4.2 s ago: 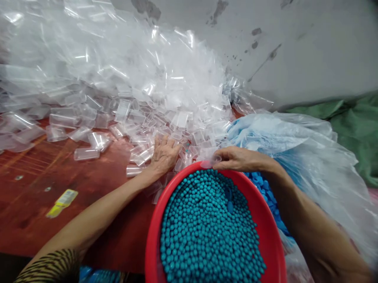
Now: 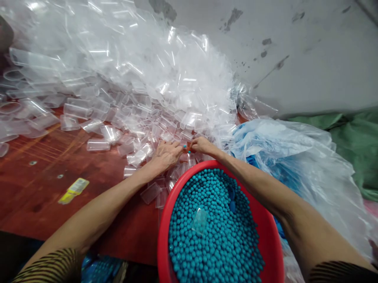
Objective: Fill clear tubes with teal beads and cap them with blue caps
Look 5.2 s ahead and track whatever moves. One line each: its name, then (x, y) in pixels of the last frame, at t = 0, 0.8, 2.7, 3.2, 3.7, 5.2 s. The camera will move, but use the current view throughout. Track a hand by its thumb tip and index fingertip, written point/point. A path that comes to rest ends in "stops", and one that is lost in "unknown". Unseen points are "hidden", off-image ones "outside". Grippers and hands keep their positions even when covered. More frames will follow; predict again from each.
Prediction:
red basin of teal beads: (220, 230) (220, 230) (220, 230) (229, 245) (240, 263) (240, 263)
clear plastic tube: hidden hidden hidden hidden (174, 147) (183, 220)
left hand: (181, 152)/(181, 153) (180, 151)/(180, 152) (162, 191)/(155, 167) unknown
right hand: (193, 147)/(190, 150) (187, 152)/(189, 152) (233, 189)/(224, 179) (242, 218)/(232, 206) (241, 227)/(229, 215) unknown

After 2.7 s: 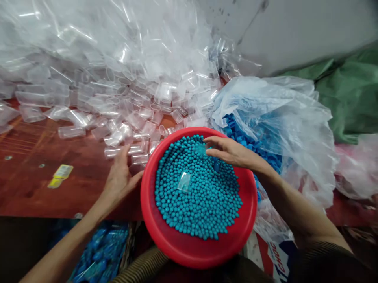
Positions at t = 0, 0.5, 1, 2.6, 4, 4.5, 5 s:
red basin of teal beads: (198, 197) (205, 200) (213, 204) stops
clear plastic tube: hidden hidden hidden (171, 100) (197, 188) (208, 195) (223, 216)
clear plastic tube: hidden hidden (148, 121) (164, 182) stops
right hand: (206, 150)/(200, 143) (219, 174)/(212, 167) (212, 178)/(203, 171) unknown

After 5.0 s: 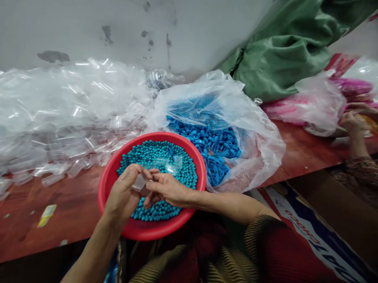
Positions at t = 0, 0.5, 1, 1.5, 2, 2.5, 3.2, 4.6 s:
clear plastic tube: (139, 183) (111, 180) (152, 189) (158, 205) (160, 201) (152, 190) (156, 193) (151, 198)
clear plastic tube: (178, 161) (178, 161) (178, 161) (178, 161) (178, 161) (178, 161) (178, 161) (160, 175)
clear plastic tube: (171, 167) (171, 167) (171, 167) (171, 167) (171, 167) (171, 167) (165, 178) (154, 189)
left hand: (140, 166)/(144, 173) (115, 158)/(119, 168) (164, 190)/(152, 187) (162, 213)/(156, 201) (168, 209)/(164, 197) (161, 193)/(156, 186) (165, 203)/(162, 187) (164, 199)/(155, 184)
right hand: (139, 182)/(141, 185) (155, 190)/(158, 187) (153, 196)/(156, 195) (164, 208)/(164, 209) (165, 202)/(161, 203) (160, 160)/(157, 160) (167, 184)/(161, 179) (165, 179)/(164, 174)

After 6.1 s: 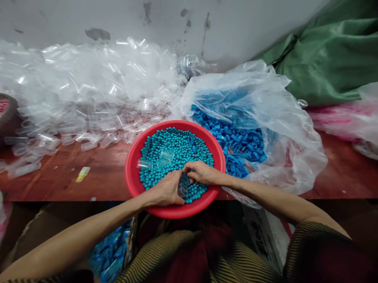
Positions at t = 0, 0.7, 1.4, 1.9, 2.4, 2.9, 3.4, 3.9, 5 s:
clear plastic tube: (183, 189) (171, 173) (175, 162) (181, 164) (175, 178) (173, 178) (172, 173) stops
handful of blue caps: hidden hidden hidden hidden hidden hidden (245, 131) (231, 139) (190, 151)
left hand: (183, 202)/(186, 176) (178, 182)/(169, 169) (189, 164)/(185, 153) (191, 169)/(180, 150) (181, 186)/(175, 158) (180, 181)/(174, 163) (178, 179)/(170, 160) (181, 180)/(172, 160) (176, 179)/(176, 174)
right hand: (190, 175)/(184, 177) (169, 139)/(166, 140) (176, 144)/(173, 146) (185, 149)/(178, 147) (181, 173)/(173, 164) (179, 166)/(175, 162) (239, 123)/(246, 120) (223, 136)/(228, 125) (191, 154)/(189, 151)

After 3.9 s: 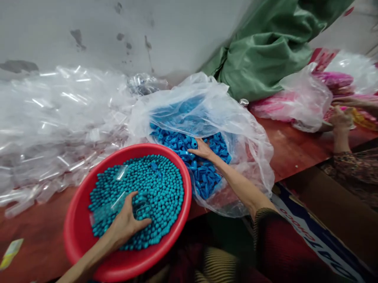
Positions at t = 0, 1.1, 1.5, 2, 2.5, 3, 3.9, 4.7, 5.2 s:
clear plastic tube: (142, 209) (139, 209) (138, 208) (137, 216) (136, 216) (137, 216) (132, 217) (134, 214) (135, 213)
handful of blue caps: (196, 149) (148, 180) (146, 175) stops
left hand: (149, 214)/(138, 192) (143, 215)/(143, 208) (139, 217)/(136, 206) (145, 224)/(146, 215) (139, 216)/(137, 213) (145, 218)/(144, 212) (135, 218)/(137, 207) stops
right hand: (189, 148)/(192, 135) (152, 182)/(152, 178) (146, 214)/(148, 209) (137, 214)/(136, 211) (146, 209)/(143, 211) (147, 191)/(149, 186) (151, 181)/(154, 180) (154, 202)/(151, 202) (152, 201)/(161, 206)

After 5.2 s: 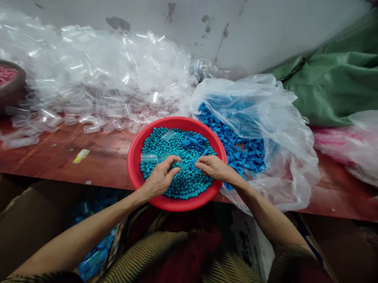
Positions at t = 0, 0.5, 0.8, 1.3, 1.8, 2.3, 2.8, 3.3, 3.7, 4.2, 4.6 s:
clear plastic tube: (178, 167) (179, 167) (180, 170) (179, 170) (181, 171) (175, 165) (173, 161) (168, 162) (106, 156) (107, 149) (107, 149)
blue plastic cap: (194, 163) (185, 164) (184, 168) (182, 167) (183, 168) (176, 162) (173, 158) (168, 158) (101, 148) stops
left hand: (180, 169)/(181, 164) (184, 172)/(185, 160) (183, 173)/(187, 164) (182, 173)/(187, 163) (183, 173)/(186, 165) (182, 165)/(179, 159) (178, 164)/(178, 154) (174, 160)/(175, 154) (107, 147)/(103, 142) (146, 155)/(148, 148) (181, 166)/(181, 163)
right hand: (194, 165)/(199, 172) (185, 164)/(190, 168) (185, 168)/(190, 171) (185, 168)/(188, 174) (184, 171)/(188, 177) (188, 160)/(184, 160) (169, 183)/(173, 152) (164, 176)/(167, 149) (185, 162)/(183, 157) (180, 167)/(180, 167) (192, 154)/(189, 154)

